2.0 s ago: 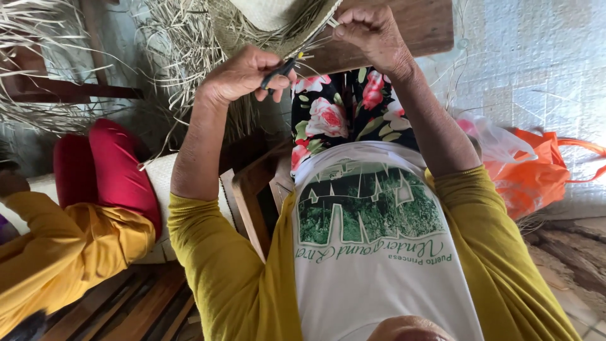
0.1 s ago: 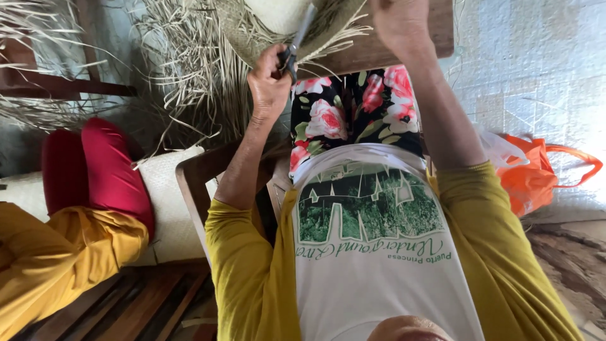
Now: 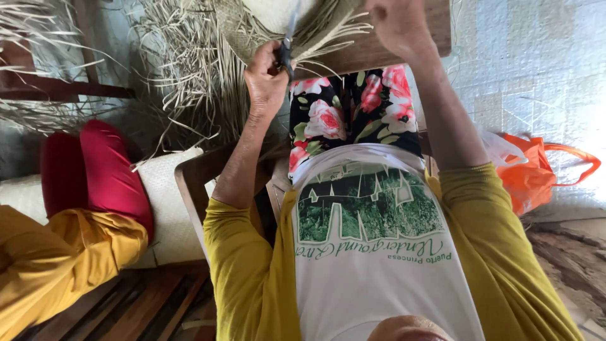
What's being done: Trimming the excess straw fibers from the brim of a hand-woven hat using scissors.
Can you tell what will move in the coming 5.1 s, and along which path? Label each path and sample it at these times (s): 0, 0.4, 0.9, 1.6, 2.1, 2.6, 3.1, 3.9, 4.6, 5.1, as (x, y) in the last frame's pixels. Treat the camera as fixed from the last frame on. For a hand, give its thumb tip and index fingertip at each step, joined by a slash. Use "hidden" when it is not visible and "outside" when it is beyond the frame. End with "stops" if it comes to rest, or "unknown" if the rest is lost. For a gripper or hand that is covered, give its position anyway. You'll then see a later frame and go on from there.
woven straw hat: (282, 21) (284, 20) (281, 21) (280, 21) (278, 20) (279, 19) (279, 19) (273, 18) (264, 16) (275, 24)
black-handled scissors: (286, 45) (293, 40) (296, 40) (304, 76) (306, 71) (306, 61) (304, 64) (282, 44) (249, 54) (274, 52)
left hand: (292, 61)/(282, 44) (297, 58)/(290, 41) (297, 58)/(293, 39) (308, 99)/(311, 92) (308, 93)/(306, 99) (306, 81)/(304, 88) (300, 86)/(300, 93) (286, 63)/(276, 45) (271, 69)/(256, 52) (286, 59)/(280, 52)
right hand: (369, 14)/(356, 13) (352, 27)/(352, 28) (339, 17)/(344, 30) (343, 19)/(343, 29) (339, 24)/(341, 30) (339, 20)/(341, 30) (338, 24)/(341, 33) (337, 22)/(335, 26) unknown

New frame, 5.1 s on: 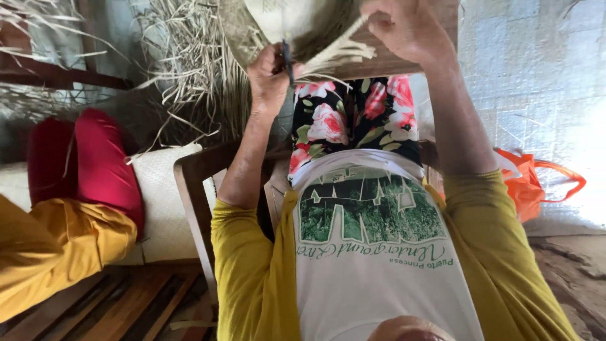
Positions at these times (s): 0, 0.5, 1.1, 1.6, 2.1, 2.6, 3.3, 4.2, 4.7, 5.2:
woven straw hat: (290, 25) (299, 26) (298, 36) (300, 34) (301, 30) (302, 27) (299, 25) stops
black-handled scissors: (286, 52) (308, 33) (326, 34) (327, 35) (322, 37) (331, 88) (328, 75) (321, 62) stops
left hand: (297, 60)/(292, 53) (320, 49)/(314, 38) (332, 49)/(327, 34) (331, 51)/(325, 36) (329, 54)/(322, 34) (327, 109)/(326, 108) (328, 96)/(325, 100) (317, 84)/(320, 87) (314, 81)/(320, 86) (318, 85)/(323, 89)
right hand: (375, 19)/(366, 17) (367, 34)/(366, 32) (360, 25)/(360, 9) (366, 40)/(364, 36) (367, 36)/(365, 39) (369, 30)/(367, 39) (365, 30)/(362, 36) (358, 30)/(358, 37) stops

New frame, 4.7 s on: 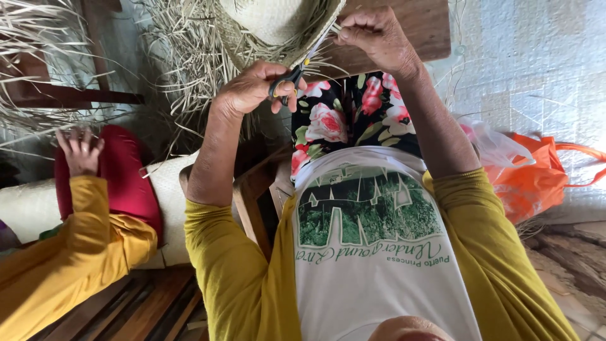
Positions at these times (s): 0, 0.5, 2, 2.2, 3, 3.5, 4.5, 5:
woven straw hat: (278, 27) (278, 28) (276, 11) (280, 17) (280, 29) stops
black-handled scissors: (301, 67) (305, 68) (281, 69) (272, 59) (292, 53) (287, 52) (285, 53) (303, 87)
left hand: (294, 87)/(304, 90) (301, 90)/(308, 93) (295, 78)/(281, 71) (292, 68)/(275, 59) (300, 68)/(288, 53) (299, 66)/(285, 50) (299, 70)/(284, 54) (304, 104)/(309, 104)
right hand: (336, 33)/(337, 39) (337, 31)/(338, 37) (362, 2)/outside (355, 6)/outside (335, 26)/(340, 34) (342, 28)/(350, 42) (347, 41)/(346, 46) (340, 33)/(348, 44)

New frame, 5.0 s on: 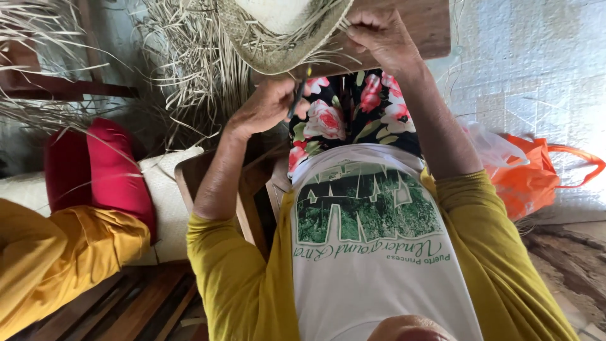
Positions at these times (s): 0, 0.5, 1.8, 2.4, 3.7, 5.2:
black-handled scissors: (304, 82) (300, 75) (302, 63) (303, 64) (312, 63) (276, 46)
left hand: (305, 100)/(310, 100) (297, 96)/(299, 101) (295, 83)/(302, 88) (294, 85)/(306, 87) (310, 85)/(313, 89) (296, 62)/(286, 44)
right hand: (343, 29)/(350, 40) (339, 27)/(339, 33) (339, 26)/(340, 32) (339, 26)/(339, 34) (340, 33)/(341, 40) outside

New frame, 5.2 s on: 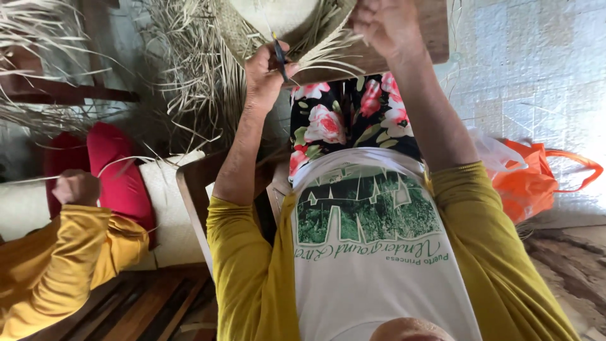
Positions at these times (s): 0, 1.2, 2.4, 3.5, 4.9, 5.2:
woven straw hat: (282, 25) (284, 28) (304, 35) (324, 48) (321, 47) (318, 55)
black-handled scissors: (278, 51) (303, 35) (232, 59) (244, 65) (266, 72) (285, 86)
left hand: (297, 66)/(288, 49) (316, 53)/(308, 34) (247, 59)/(227, 46) (260, 66)/(248, 65) (283, 82)/(261, 75) (291, 90)/(272, 75)
right hand: outside (335, 39)/(343, 13) outside/(379, 2) (367, 54)/(372, 23) outside (416, 45)/(401, 50)

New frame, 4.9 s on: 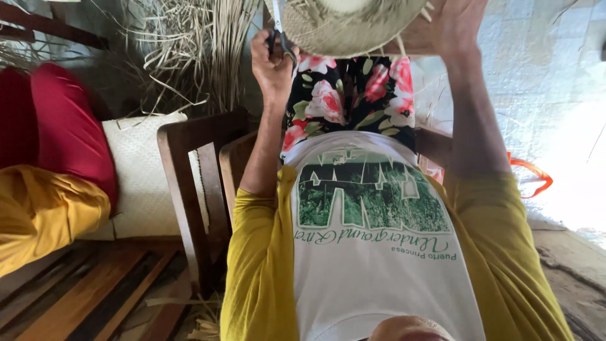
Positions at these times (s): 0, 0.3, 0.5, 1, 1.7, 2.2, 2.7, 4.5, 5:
woven straw hat: (346, 14) (341, 22) (339, 21) outside outside outside (376, 3) (375, 23) outside
black-handled scissors: (278, 32) (299, 51) (316, 39) outside outside outside outside (329, 52) (304, 31)
left hand: (296, 47)/(273, 34) (303, 57)/(288, 35) (309, 48)/(311, 31) (343, 20)/outside outside outside outside (307, 57)/(315, 34) (325, 45)/(301, 17)
right hand: outside (443, 30)/(429, 32) (410, 50)/(403, 57) (406, 32)/(396, 40) outside (439, 30)/(443, 1) (454, 3)/(454, 8) unknown

